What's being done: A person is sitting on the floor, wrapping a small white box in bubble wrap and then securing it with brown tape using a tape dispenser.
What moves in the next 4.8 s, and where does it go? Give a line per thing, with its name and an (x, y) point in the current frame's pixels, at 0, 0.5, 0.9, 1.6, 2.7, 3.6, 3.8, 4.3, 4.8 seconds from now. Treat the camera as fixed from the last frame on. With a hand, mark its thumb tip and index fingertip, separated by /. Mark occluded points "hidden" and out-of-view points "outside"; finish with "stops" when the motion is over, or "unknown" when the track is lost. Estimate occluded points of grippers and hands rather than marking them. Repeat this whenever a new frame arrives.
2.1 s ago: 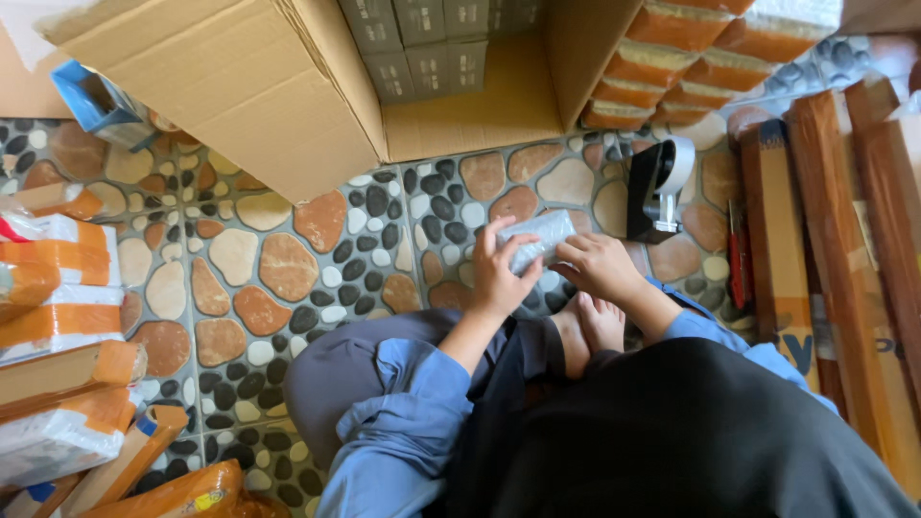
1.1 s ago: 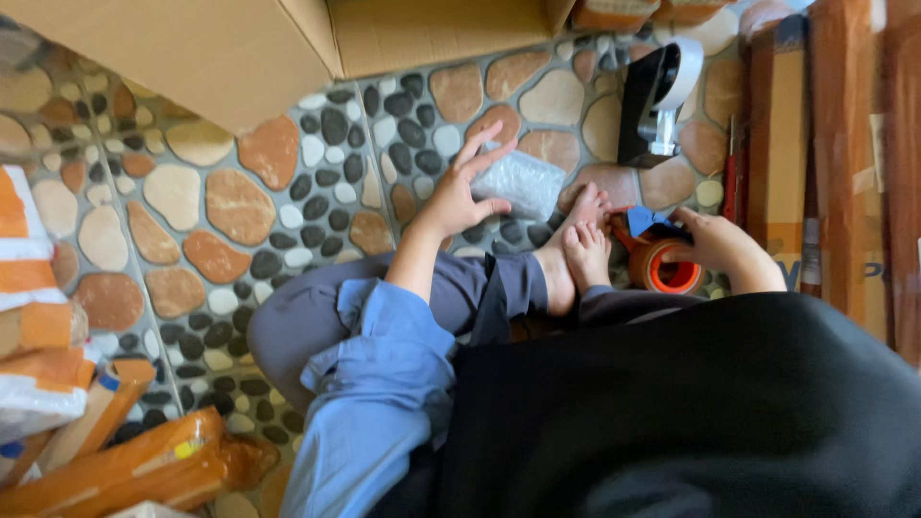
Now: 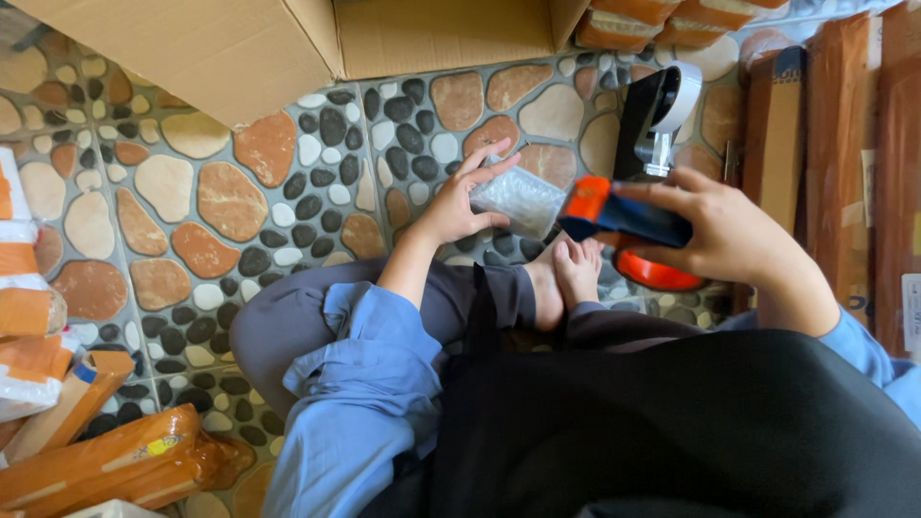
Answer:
bubble-wrapped small box: (518, 200) (509, 182) (468, 172) (426, 162) (425, 176) (422, 169) (412, 168) (430, 162) (479, 145)
orange and blue handheld tape dispenser: (633, 230) (568, 220) (529, 201) (514, 206) (504, 216) (511, 223) (486, 211) (558, 213) (656, 261)
left hand: (516, 228)/(522, 165) (531, 249)/(558, 167) (475, 222)/(491, 153) (484, 222)/(496, 160) (419, 196)/(422, 143) (408, 189)/(415, 121) (393, 190)/(411, 135) (412, 169)/(416, 120) (421, 136)/(438, 123)
right hand: (638, 266)/(622, 192) (584, 263)/(557, 207) (555, 254)/(521, 188) (532, 250)/(506, 180) (525, 258)/(499, 197) (531, 265)/(500, 208) (510, 247)/(477, 195) (568, 245)/(550, 175) (669, 285)/(655, 241)

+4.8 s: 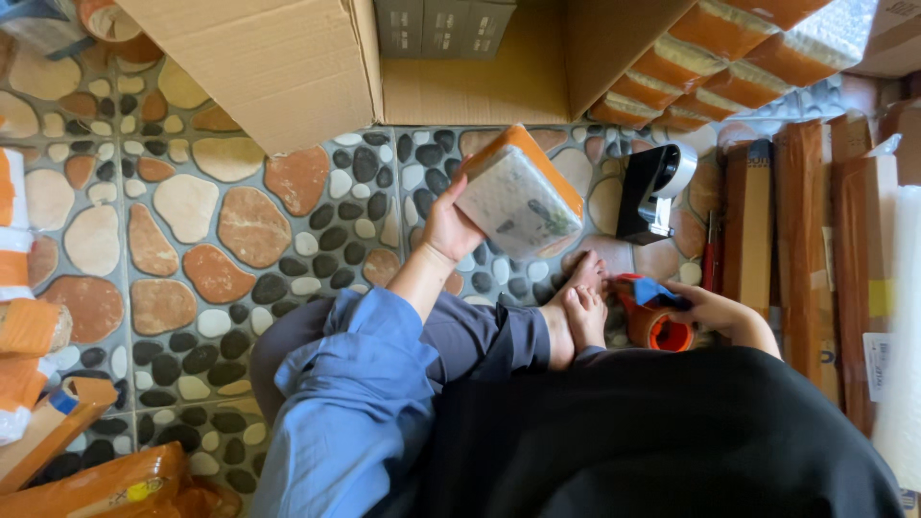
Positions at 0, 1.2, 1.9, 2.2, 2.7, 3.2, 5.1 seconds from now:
bubble-wrapped small box: (520, 193) outside outside (904, 6) (904, 6) (904, 6) hidden
bubble wrap sheet: hidden hidden hidden hidden outside (920, 254) (503, 223)
left hand: (462, 180)/(477, 170) (504, 198)/(532, 183) (516, 206)/(541, 192) (516, 204)/(540, 191) (518, 205)/(537, 193) (516, 204)/(536, 185) (461, 213)/(438, 184)
right hand: (666, 334)/(650, 294) outside outside outside outside (572, 291)/(573, 293) (527, 23)/(561, 10)

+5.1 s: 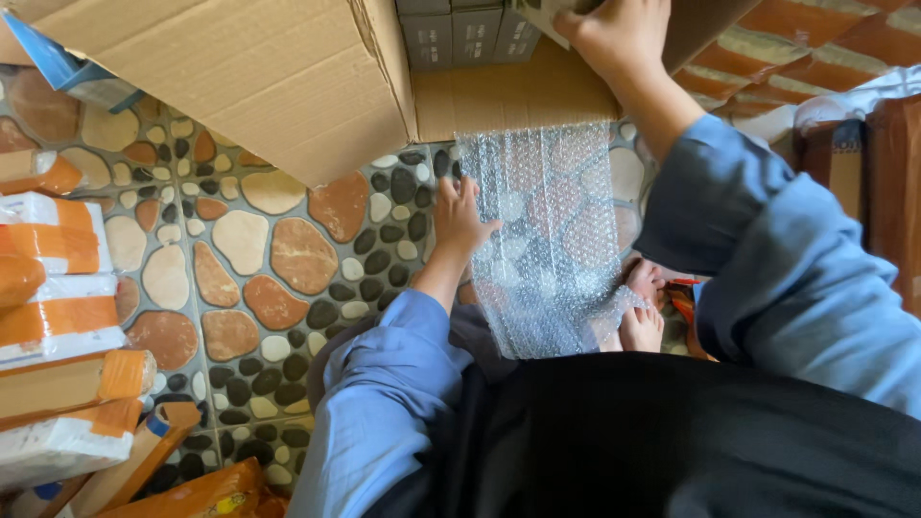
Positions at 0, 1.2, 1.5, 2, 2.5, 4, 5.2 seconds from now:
bubble wrap sheet: (547, 237) (552, 248) (552, 248) (552, 248) (552, 248) (569, 265) (559, 226)
small white product box: (551, 14) (560, 177) (560, 175) (561, 180) (563, 192) (588, 246) (588, 246)
left hand: (502, 227)/(477, 200) (527, 226)/(497, 180) (525, 224)/(495, 179) (526, 225)/(493, 180) (518, 238)/(478, 186) (578, 357)/(572, 352) (511, 210)/(472, 193)
right hand: (564, 29)/(603, 9) (563, 225)/(589, 169) (561, 223)/(582, 167) (561, 227)/(579, 169) (600, 296)/(610, 246) (642, 366)/(647, 363) (576, 184)/(582, 178)

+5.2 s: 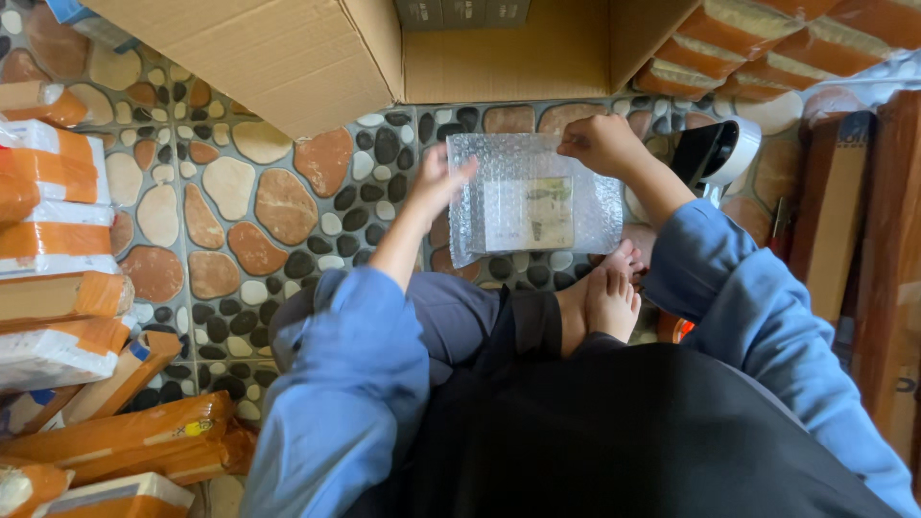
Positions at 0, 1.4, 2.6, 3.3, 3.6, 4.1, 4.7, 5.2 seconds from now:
bubble wrap sheet: (532, 199) (523, 257) (524, 252) (524, 215) (525, 221) (532, 213) (535, 211) (534, 189)
left hand: (483, 177)/(452, 158) (529, 396)/(560, 346) (533, 354)/(533, 350) (480, 187)/(480, 185) (501, 179)/(505, 182) (508, 191)/(505, 195) (512, 194)/(510, 168) (515, 160)/(513, 162)
right hand: (558, 158)/(565, 153) (530, 268)/(495, 202) (525, 276)/(493, 207) (529, 182)/(533, 179) (528, 186)/(535, 184) (579, 165)/(590, 159) (499, 225)/(509, 191) (499, 207)/(514, 174)

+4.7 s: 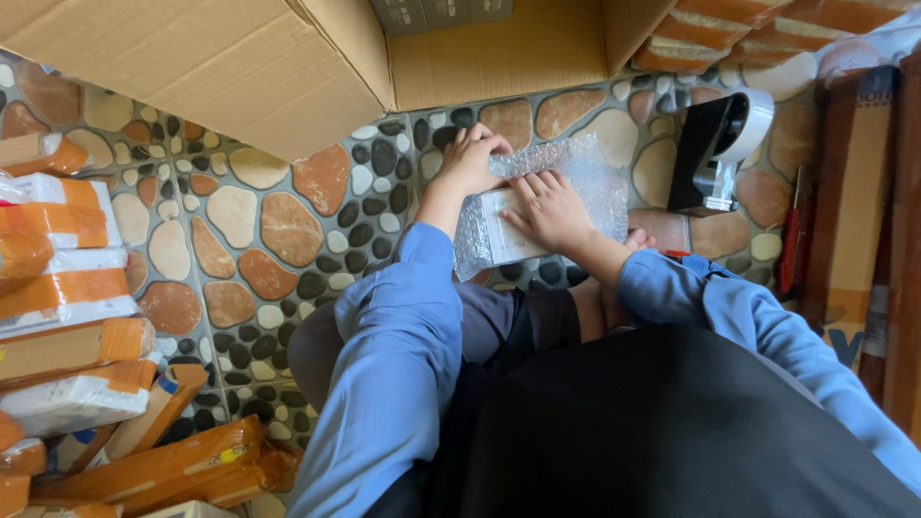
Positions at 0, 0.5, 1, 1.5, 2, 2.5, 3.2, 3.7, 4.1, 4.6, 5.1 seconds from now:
bubble wrap sheet: (541, 206) (538, 184) (557, 188) (542, 199) (552, 196) (559, 198) (554, 199) (558, 198) (558, 196) (560, 197) (567, 180)
small white product box: (528, 220) (528, 202) (546, 200) (544, 202) (551, 198) (559, 200) (555, 201) (556, 201) (556, 197) (555, 198) (568, 181)
left hand: (516, 190)/(511, 163) (516, 155)/(513, 157) (546, 204)/(545, 203) (539, 225)/(553, 198) (544, 229)/(558, 208) (550, 231)/(567, 217) (550, 236)/(561, 238) (550, 227)/(548, 239) (552, 230)/(546, 239) (474, 233)/(469, 236) (549, 236)/(522, 195)
right hand: (505, 224)/(512, 188) (504, 206)/(516, 170) (553, 229)/(543, 222) (562, 214)/(556, 188) (731, 197)/(740, 187) (731, 202)/(733, 207) (554, 210)/(566, 222) (559, 226)/(593, 232) (566, 230)/(588, 240) (511, 266)/(498, 186) (584, 196)/(619, 148)

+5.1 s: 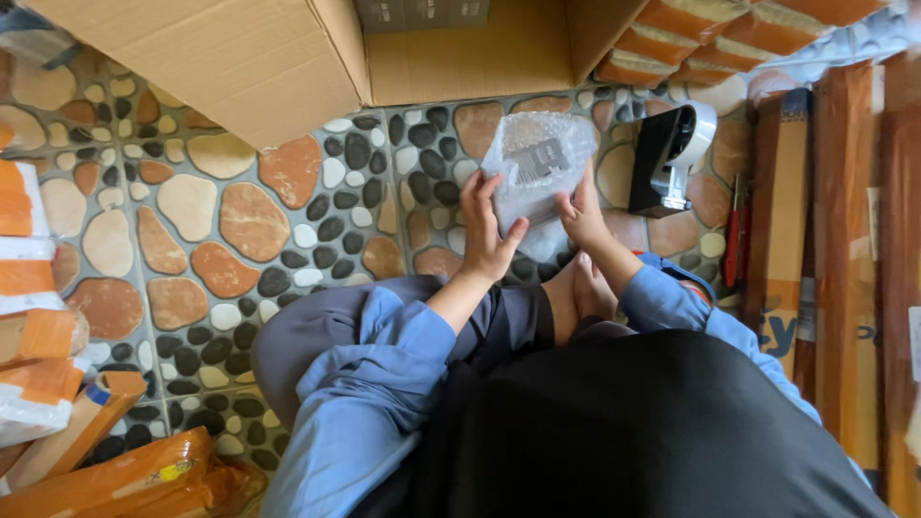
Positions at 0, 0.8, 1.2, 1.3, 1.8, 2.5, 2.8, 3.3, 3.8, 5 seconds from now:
bubble wrap sheet: (538, 176) (543, 202) (547, 206) (548, 207) (554, 207) (554, 206) (552, 207) (551, 204) (556, 199) (570, 202)
small white product box: (538, 178) (543, 205) (547, 207) (548, 208) (554, 210) (554, 206) (552, 207) (551, 206) (556, 202) (567, 207)
left hand: (523, 226)/(497, 186) (552, 221)/(527, 217) (544, 216)/(540, 193) (544, 216)/(541, 195) (555, 224)/(554, 213) (556, 227)/(567, 216) (556, 224)/(569, 216) (558, 229)/(566, 231) (561, 233)/(548, 238) (540, 253)/(540, 217)
right hand: (553, 194)/(583, 150) (555, 206)/(560, 194) (555, 204)/(553, 172) (554, 204)/(552, 184) (564, 201)/(572, 206) (684, 195)/(683, 197) (674, 221)/(680, 230) (573, 220)/(579, 228) (563, 223)/(592, 227) (612, 225)/(595, 182)

